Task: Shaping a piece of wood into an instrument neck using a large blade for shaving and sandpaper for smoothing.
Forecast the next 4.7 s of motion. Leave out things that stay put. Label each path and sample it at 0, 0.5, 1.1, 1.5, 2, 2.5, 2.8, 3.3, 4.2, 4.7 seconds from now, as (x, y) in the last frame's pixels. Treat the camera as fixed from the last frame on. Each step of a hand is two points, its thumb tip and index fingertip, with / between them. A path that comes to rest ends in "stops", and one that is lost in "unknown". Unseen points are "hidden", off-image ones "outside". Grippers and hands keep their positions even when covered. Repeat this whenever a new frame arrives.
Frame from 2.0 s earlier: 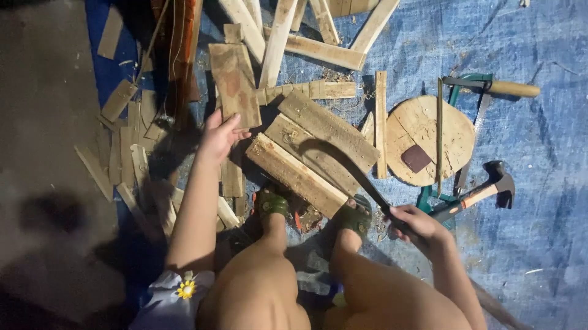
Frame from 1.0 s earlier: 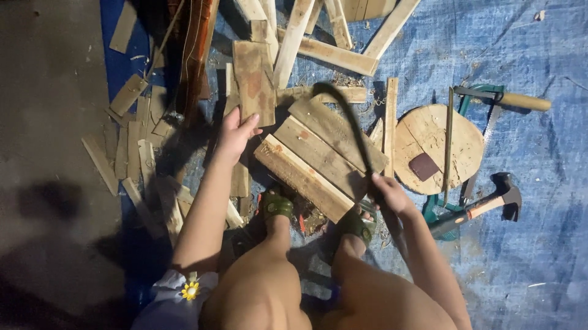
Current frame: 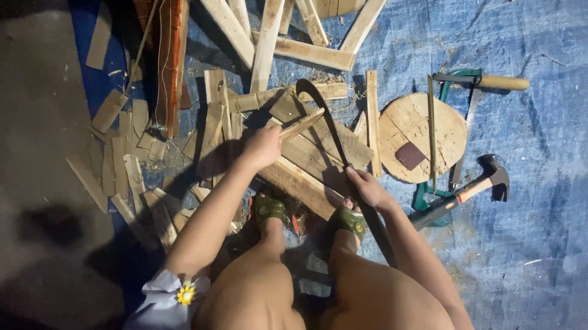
left hand: (279, 142)/(279, 137) (296, 137)/(287, 128) (294, 137)/(285, 132) (297, 141)/(285, 134) (297, 151)/(280, 127) (296, 138)/(298, 127) (294, 139)/(292, 128) (295, 130)/(290, 130) (295, 133)/(290, 133) (296, 138)/(291, 135)
right hand: (343, 172)/(343, 181) (346, 169)/(346, 181) (338, 162)/(339, 173) (341, 162)/(344, 176) (352, 166)/(349, 177) (347, 180)/(356, 176) (346, 176)/(351, 181) (344, 172)/(349, 181) (347, 160)/(353, 170) (339, 163)/(341, 175)

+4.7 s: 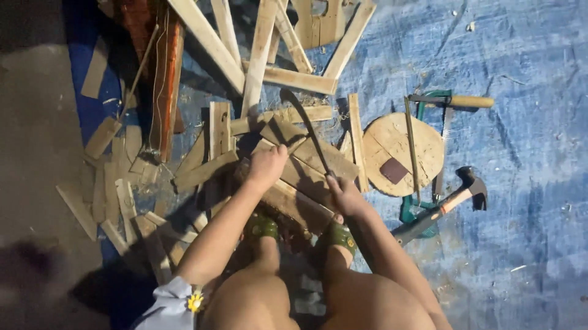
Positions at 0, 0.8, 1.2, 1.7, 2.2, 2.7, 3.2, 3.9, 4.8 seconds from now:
right hand: (327, 178)/(328, 189) (325, 180)/(329, 189) (333, 174)/(333, 186) (324, 181)/(330, 191) (330, 175)/(337, 179) (327, 184)/(334, 192) (330, 182)/(337, 186) (332, 186)/(341, 186) (335, 183)/(332, 196)

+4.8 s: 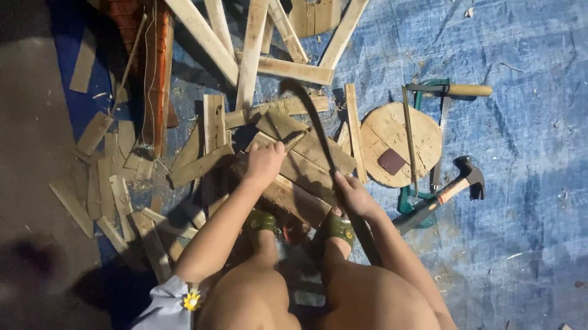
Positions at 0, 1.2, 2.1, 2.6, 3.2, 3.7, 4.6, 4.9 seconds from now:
long hooked machete blade: (334, 171) (340, 166) (338, 172) (333, 170) (327, 175) (335, 169) (329, 178) (349, 157)
right hand: (335, 175)/(332, 187) (338, 175)/(344, 181) (335, 175)/(337, 184) (335, 175)/(332, 184) (328, 178)/(332, 191) (332, 176)/(343, 184) (332, 179)/(325, 193) (349, 168)/(349, 174)

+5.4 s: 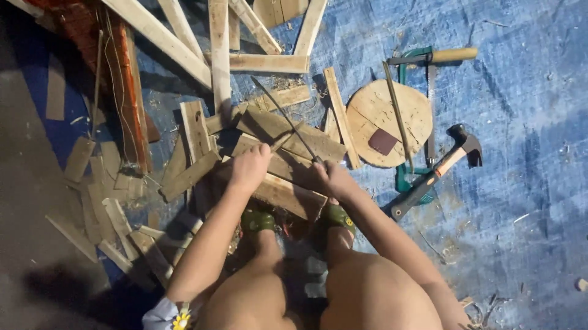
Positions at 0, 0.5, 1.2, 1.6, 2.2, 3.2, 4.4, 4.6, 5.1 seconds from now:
long hooked machete blade: (317, 159) (326, 171) (323, 168) (325, 163) (320, 163) (325, 150) (318, 164) (321, 160) (321, 167)
right hand: (314, 167)/(321, 173) (324, 174)/(331, 188) (325, 173)/(328, 182) (325, 170)/(328, 183) (319, 168)/(325, 182) (322, 158)/(330, 163) (317, 169)/(320, 183) (319, 168)/(326, 175) (318, 173)/(327, 181)

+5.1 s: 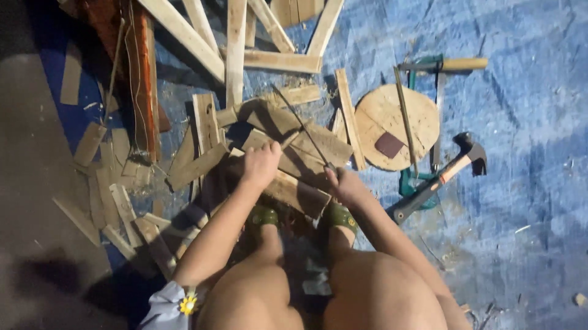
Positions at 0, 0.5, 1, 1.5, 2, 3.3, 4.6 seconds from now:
long hooked machete blade: (329, 166) (332, 152) (326, 160) (336, 144) (330, 150) (332, 164) (339, 159)
right hand: (325, 171)/(333, 180) (331, 158)/(336, 164) (318, 159)/(323, 173) (330, 150)/(336, 171) (328, 159)/(336, 163) (330, 171)/(335, 184) (338, 163)/(343, 175)

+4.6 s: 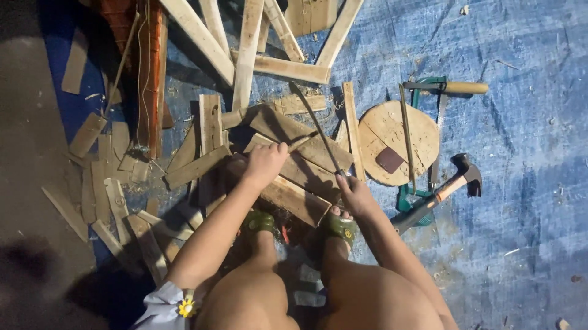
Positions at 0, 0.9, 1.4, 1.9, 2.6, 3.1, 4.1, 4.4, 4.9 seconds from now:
right hand: (337, 176)/(340, 187) (334, 174)/(343, 180) (329, 179)/(333, 190) (331, 180)/(336, 196) (335, 181)/(339, 201) (347, 177)/(344, 189) (345, 177)/(344, 189) (330, 182)/(336, 198) (329, 179)/(336, 195)

